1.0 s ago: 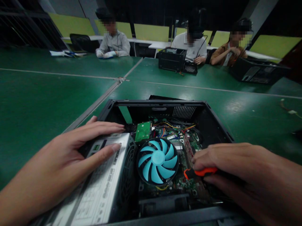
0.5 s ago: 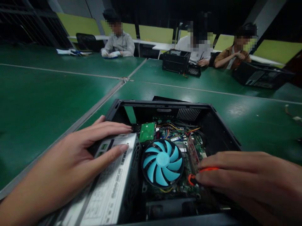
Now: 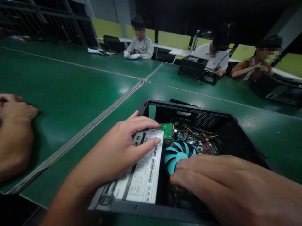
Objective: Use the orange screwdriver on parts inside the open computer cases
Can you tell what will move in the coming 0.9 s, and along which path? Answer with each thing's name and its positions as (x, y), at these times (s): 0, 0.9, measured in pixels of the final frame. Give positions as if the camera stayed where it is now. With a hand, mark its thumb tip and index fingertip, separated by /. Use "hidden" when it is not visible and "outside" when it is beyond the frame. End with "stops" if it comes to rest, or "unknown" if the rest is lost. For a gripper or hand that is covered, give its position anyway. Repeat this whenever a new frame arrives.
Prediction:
right hand: (191, 194)/(184, 199) (192, 182)/(176, 183)

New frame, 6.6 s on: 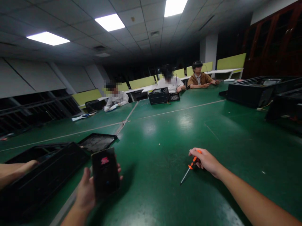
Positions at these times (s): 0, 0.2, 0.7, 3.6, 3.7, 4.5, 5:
orange and black screwdriver: (191, 166) (190, 167) (190, 167) (188, 152) (184, 150) hidden hidden
black smartphone: (106, 174) (110, 167) (111, 169) hidden hidden hidden hidden
open computer case with black fan and red card: (288, 114) (288, 114) (288, 114) (288, 114) (288, 114) (288, 114) outside
left hand: (90, 164)/(113, 161) (100, 159)/(116, 155) (98, 167)/(115, 159) (137, 146)/(139, 144) (156, 149)/(156, 145) (193, 155)/(198, 147) outside
right hand: (189, 150)/(190, 157) (189, 150)/(189, 158) (189, 150)/(188, 157) (195, 149)/(190, 149) (191, 153)/(187, 149) (221, 194)/(229, 199) unknown

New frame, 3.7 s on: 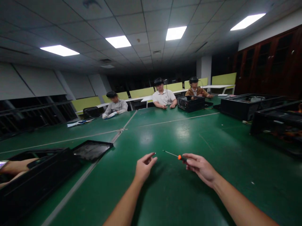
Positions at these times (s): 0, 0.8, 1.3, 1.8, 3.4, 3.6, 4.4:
orange and black screwdriver: (180, 158) hidden hidden hidden hidden (218, 138) (169, 160)
open computer case with black fan and red card: (279, 127) (279, 127) (280, 154) (228, 148) (172, 176) (171, 177) (165, 179)
left hand: (153, 156)/(153, 153) (187, 162)/(192, 154) outside outside/(275, 147) (160, 203)/(162, 179) (157, 192)/(163, 174) (159, 194)/(161, 175)
right hand: (186, 161)/(182, 157) (211, 198)/(218, 204) unknown

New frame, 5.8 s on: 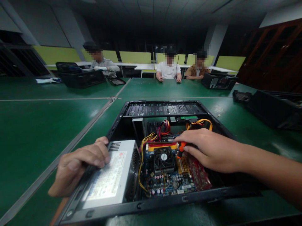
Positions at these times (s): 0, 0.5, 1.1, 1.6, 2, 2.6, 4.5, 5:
orange and black screwdriver: (180, 154) (178, 156) (177, 141) (142, 166) (142, 168) (144, 152) hidden (197, 161)
open computer case with black fan and red card: (160, 157) (158, 157) (152, 162) (125, 178) (118, 181) (116, 181) hidden (43, 144)
left hand: (69, 172)/(101, 168) (68, 174)/(99, 170) (72, 172)/(96, 173) (71, 177)/(96, 178) (69, 177)/(97, 179) (68, 175)/(96, 179) (86, 118)/(88, 112) (159, 147)/(158, 143)
right hand: (186, 149)/(173, 145) (185, 151)/(172, 148) (186, 137)/(174, 132) (148, 160)/(137, 158) (141, 166)/(140, 158) (146, 146)/(142, 148) unknown

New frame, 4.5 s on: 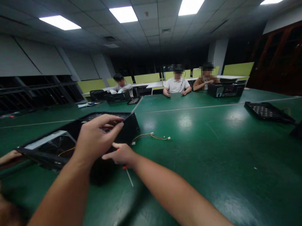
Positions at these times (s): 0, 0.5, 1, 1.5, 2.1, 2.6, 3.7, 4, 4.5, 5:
orange and black screwdriver: hidden (204, 163) (181, 152) (183, 157) (183, 157) stops
left hand: (122, 126)/(122, 122) (169, 150)/(168, 147) (173, 154)/(173, 156) (174, 156)/(175, 158) (175, 161)/(176, 163) (175, 163)/(175, 164) stops

